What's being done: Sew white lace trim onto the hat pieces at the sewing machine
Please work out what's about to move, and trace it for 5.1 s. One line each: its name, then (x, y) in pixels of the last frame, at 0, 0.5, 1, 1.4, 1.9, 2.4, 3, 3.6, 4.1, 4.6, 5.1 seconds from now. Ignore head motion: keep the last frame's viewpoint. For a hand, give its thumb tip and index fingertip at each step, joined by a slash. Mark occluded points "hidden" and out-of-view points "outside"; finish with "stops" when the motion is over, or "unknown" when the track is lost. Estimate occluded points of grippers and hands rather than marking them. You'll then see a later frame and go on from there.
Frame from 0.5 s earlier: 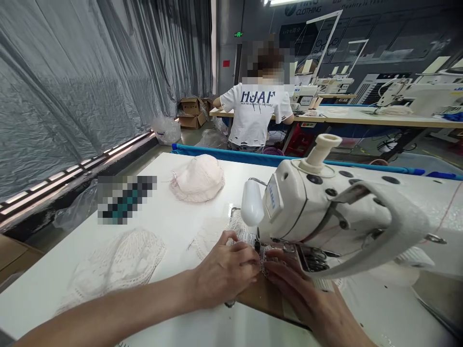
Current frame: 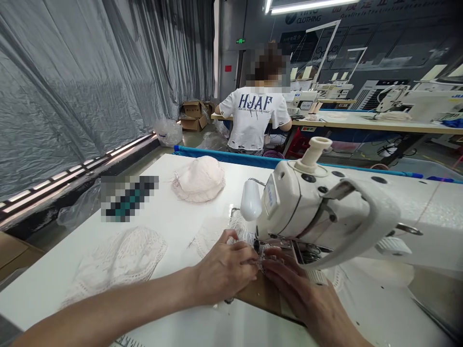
white lace hat piece with mesh lining: (247, 236) (247, 236) (249, 235) (249, 234) (249, 234) (249, 236) (249, 236) (249, 236) (249, 236) (253, 242) (255, 243)
left hand: (257, 271)/(257, 274) (258, 271)/(257, 273) (258, 271)/(258, 274) (255, 271)/(257, 275) (257, 269)/(257, 272) (257, 274)/(257, 269) (259, 274)/(257, 269) (258, 274)/(257, 270) (261, 276)/(260, 268) (261, 275)/(258, 269) (260, 274)/(257, 264)
right hand: (275, 272)/(263, 266) (278, 274)/(262, 267) (279, 271)/(268, 265) (278, 266)/(269, 270) (276, 273)/(261, 262) (275, 277)/(264, 265) (275, 278)/(263, 265) (275, 280)/(263, 263) (274, 278)/(264, 264) (270, 289)/(254, 272) unknown

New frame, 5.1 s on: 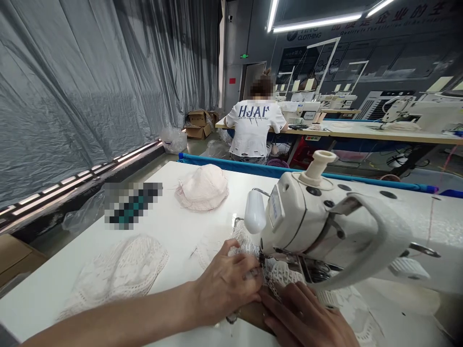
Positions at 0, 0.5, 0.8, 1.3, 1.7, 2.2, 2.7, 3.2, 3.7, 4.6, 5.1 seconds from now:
white lace hat piece with mesh lining: (259, 256) (257, 256) (256, 254) (253, 251) stops
left hand: (264, 291)/(261, 280) (264, 295)/(260, 285) (265, 298)/(263, 284) (264, 288)/(256, 286) (262, 290)/(253, 291) (261, 287)/(254, 292) (260, 287)/(254, 291) (263, 288)/(258, 288) stops

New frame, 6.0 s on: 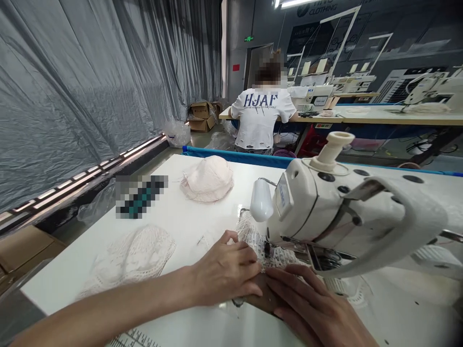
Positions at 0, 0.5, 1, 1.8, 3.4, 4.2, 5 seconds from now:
white lace hat piece with mesh lining: (260, 244) (252, 248) (264, 246) (269, 252) (278, 296) (282, 303) (283, 274)
left hand: (265, 291)/(256, 273) (243, 285)/(233, 284) (265, 266)/(265, 272) (264, 264)/(268, 270) (256, 288)/(272, 265) (254, 280)/(260, 288) (258, 276)/(262, 281)
right hand: (277, 302)/(265, 279) (274, 304)/(265, 280) (294, 289)/(281, 273) (282, 299)/(267, 278) (303, 334)/(291, 278) (285, 306)/(275, 284) (281, 344)/(273, 295)

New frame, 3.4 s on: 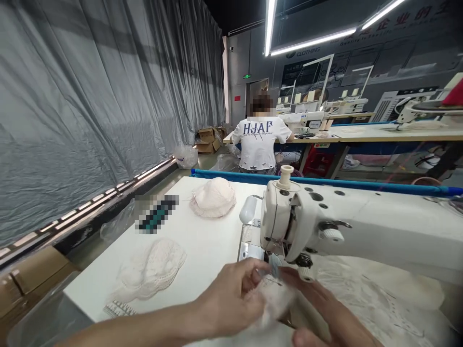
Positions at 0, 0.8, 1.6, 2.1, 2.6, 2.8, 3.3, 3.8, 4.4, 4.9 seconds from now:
white lace hat piece with mesh lining: (271, 294) (277, 303) (277, 278) (278, 277) (279, 277) (277, 274) (275, 271) (280, 273) (282, 276) outside
left hand: (253, 287)/(266, 268) (252, 283)/(258, 291) (255, 280)/(260, 286) (258, 283)/(267, 286) (262, 289)/(270, 289) (265, 290)/(272, 289) (257, 274)/(269, 269) (254, 272)/(266, 269) (243, 261)/(257, 263) outside/(274, 341)
right hand: (290, 323)/(281, 278) (280, 307)/(271, 289) (277, 342)/(271, 299) (288, 317)/(273, 306) (277, 317)/(273, 319) (279, 314)/(275, 291) (273, 301)/(273, 272) (272, 327)/(271, 300) (264, 303)/(271, 273) outside

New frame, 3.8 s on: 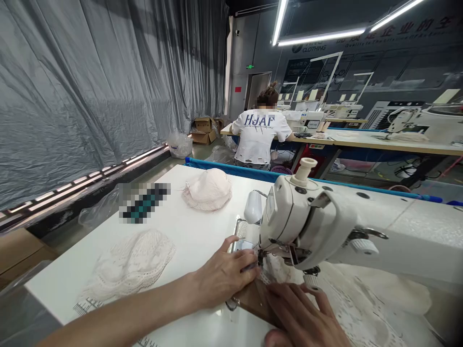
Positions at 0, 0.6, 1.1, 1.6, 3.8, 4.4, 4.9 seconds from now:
white lace hat piece with mesh lining: (276, 273) (279, 277) outside hidden hidden hidden hidden
bunch of white lace panels: (353, 308) (353, 308) (353, 308) (353, 308) outside outside outside
left hand: (249, 272)/(262, 268) (238, 259)/(253, 262) outside unknown
right hand: (266, 330)/(264, 300) (259, 306)/(266, 273) outside unknown

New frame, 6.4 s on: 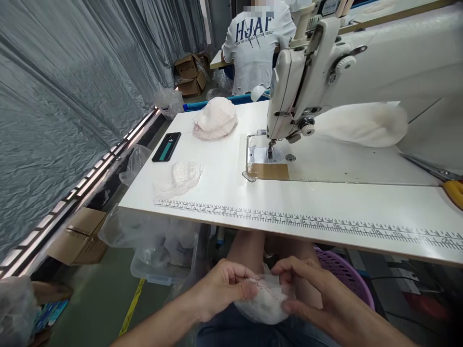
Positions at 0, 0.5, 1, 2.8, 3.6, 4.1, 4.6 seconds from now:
white lace hat piece with mesh lining: (264, 299) (268, 300) (272, 301) (267, 309) (277, 325) (281, 323) (276, 321)
left hand: (263, 290)/(266, 289) (257, 279)/(256, 292) (278, 301)/(269, 303) (270, 308)/(262, 308) (276, 325)/(271, 315) (284, 332)/(278, 322) (281, 331)/(269, 320)
right hand: (284, 301)/(272, 272) (279, 301)/(281, 299) (286, 320)/(281, 298) unknown

